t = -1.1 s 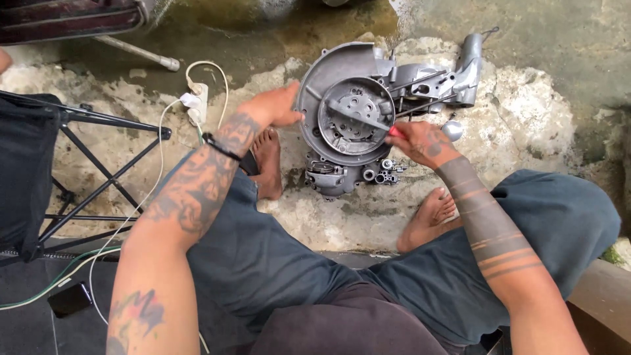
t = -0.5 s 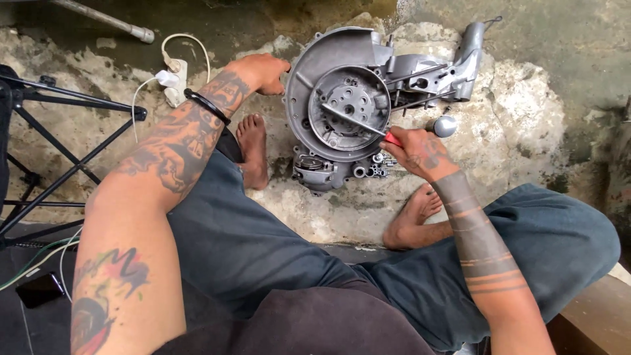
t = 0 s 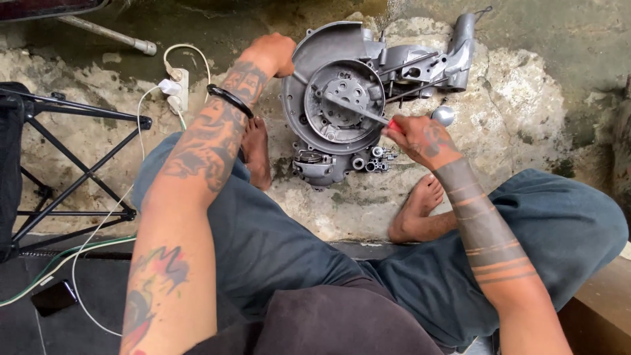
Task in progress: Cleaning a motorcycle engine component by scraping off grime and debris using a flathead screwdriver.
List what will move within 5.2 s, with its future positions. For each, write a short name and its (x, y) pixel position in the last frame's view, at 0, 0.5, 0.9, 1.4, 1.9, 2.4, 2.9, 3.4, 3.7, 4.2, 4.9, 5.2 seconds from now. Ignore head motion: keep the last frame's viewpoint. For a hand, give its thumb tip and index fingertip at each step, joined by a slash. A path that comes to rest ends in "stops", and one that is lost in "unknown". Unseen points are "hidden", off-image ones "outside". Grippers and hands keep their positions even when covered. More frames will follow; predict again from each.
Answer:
red-handled flathead screwdriver: (371, 115) (377, 110) (366, 122) (367, 123) (369, 122) (365, 118) (370, 119) (376, 112) (377, 103) (369, 105) (373, 93) (367, 109)
left hand: (280, 67)/(280, 66) (280, 72)/(289, 60) (286, 75)/(290, 53) stops
right hand: (383, 130)/(401, 135) (385, 130)/(402, 137) (381, 136)/(396, 140) (382, 133)/(395, 142) (384, 135)/(397, 138) (381, 121)/(393, 138) (388, 117)/(401, 138) (391, 120)/(406, 138) (389, 117)/(404, 135) (380, 113)/(397, 133) (383, 107)/(393, 118) (382, 111)/(392, 123)

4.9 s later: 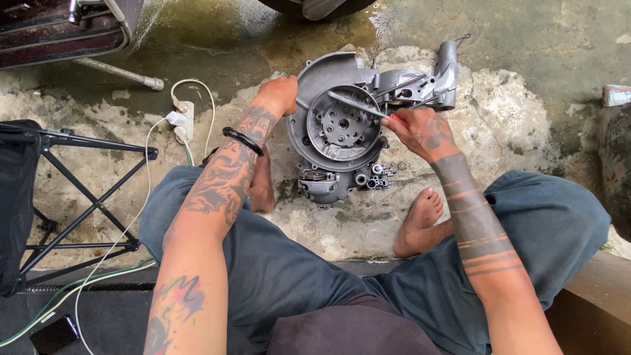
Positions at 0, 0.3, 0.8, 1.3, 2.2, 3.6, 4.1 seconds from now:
red-handled flathead screwdriver: (372, 110) (367, 125) (366, 135) (369, 129) (378, 127) (378, 125) (378, 138)
right hand: (382, 122)/(391, 132) (381, 126)/(391, 137) (381, 130)/(387, 138) (385, 130)/(388, 132) (391, 128)/(397, 134) (391, 133)/(396, 134) (391, 135)/(399, 138)

